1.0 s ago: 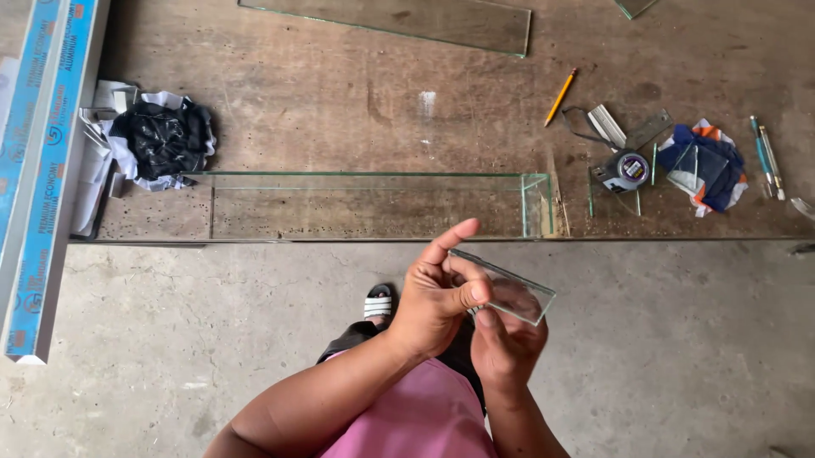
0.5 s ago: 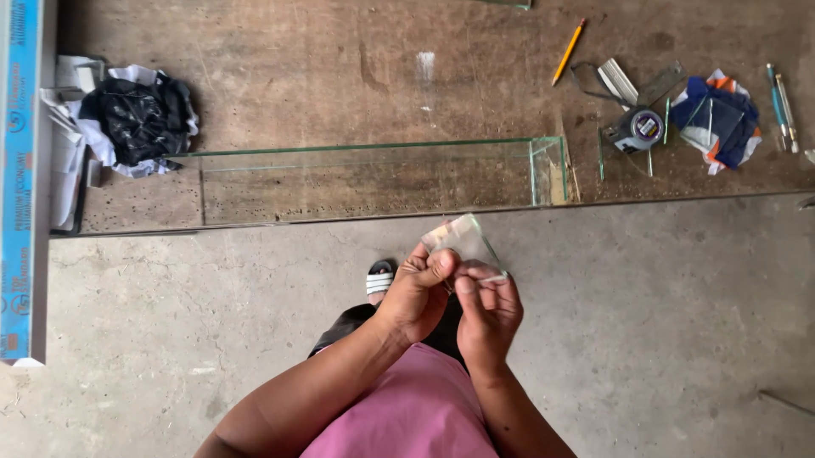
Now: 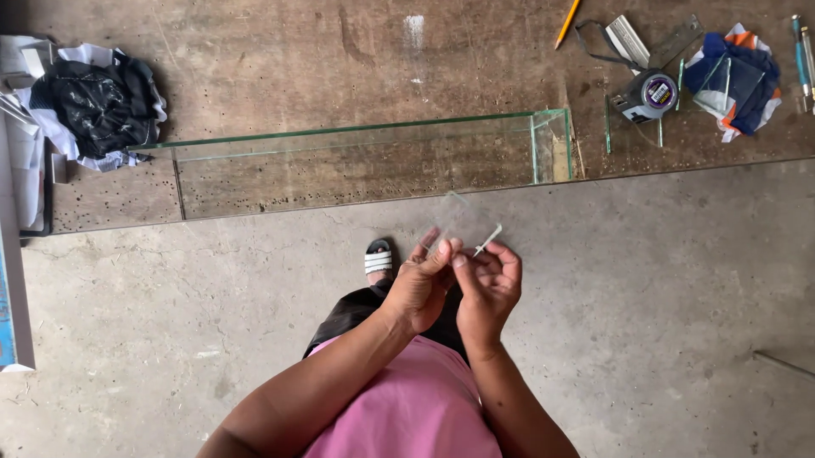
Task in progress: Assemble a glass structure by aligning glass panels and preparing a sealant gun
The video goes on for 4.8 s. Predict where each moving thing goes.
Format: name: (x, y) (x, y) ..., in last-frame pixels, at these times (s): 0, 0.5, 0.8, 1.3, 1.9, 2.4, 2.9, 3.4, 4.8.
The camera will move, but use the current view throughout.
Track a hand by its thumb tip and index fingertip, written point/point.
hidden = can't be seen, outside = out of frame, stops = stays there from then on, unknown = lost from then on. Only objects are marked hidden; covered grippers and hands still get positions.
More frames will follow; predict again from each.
small rectangular glass panel: (463, 229) (458, 215) (460, 202) (462, 192) (463, 173) (463, 167) (460, 165) stops
left hand: (447, 242)/(436, 231) (458, 236)/(450, 196) (460, 218)/(446, 182) (463, 209)/(445, 168) (465, 190)/(441, 147) (463, 186)/(447, 140) (462, 183)/(444, 138) stops
right hand: (457, 259)/(487, 244) (471, 225)/(490, 204) (468, 219)/(489, 195) (487, 206)/(486, 184) (474, 190)/(477, 167) (470, 187)/(470, 166) (467, 184)/(466, 162) stops

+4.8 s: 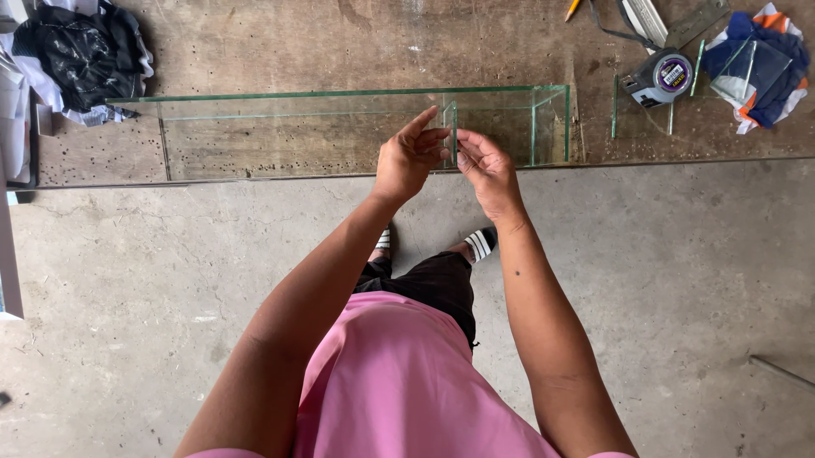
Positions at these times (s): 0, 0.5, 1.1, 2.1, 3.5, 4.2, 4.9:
left hand: (449, 154)/(437, 108) (449, 155)/(436, 112) (448, 154)/(432, 112) (445, 151)/(429, 110) (444, 146)/(433, 112) (443, 138)/(433, 128) (446, 146)/(441, 140)
right hand: (456, 154)/(457, 130) (455, 155)/(457, 131) (453, 154)/(455, 130) (456, 151)/(456, 127) (456, 150)/(457, 125) (472, 142)/(474, 121) (465, 140)/(462, 123)

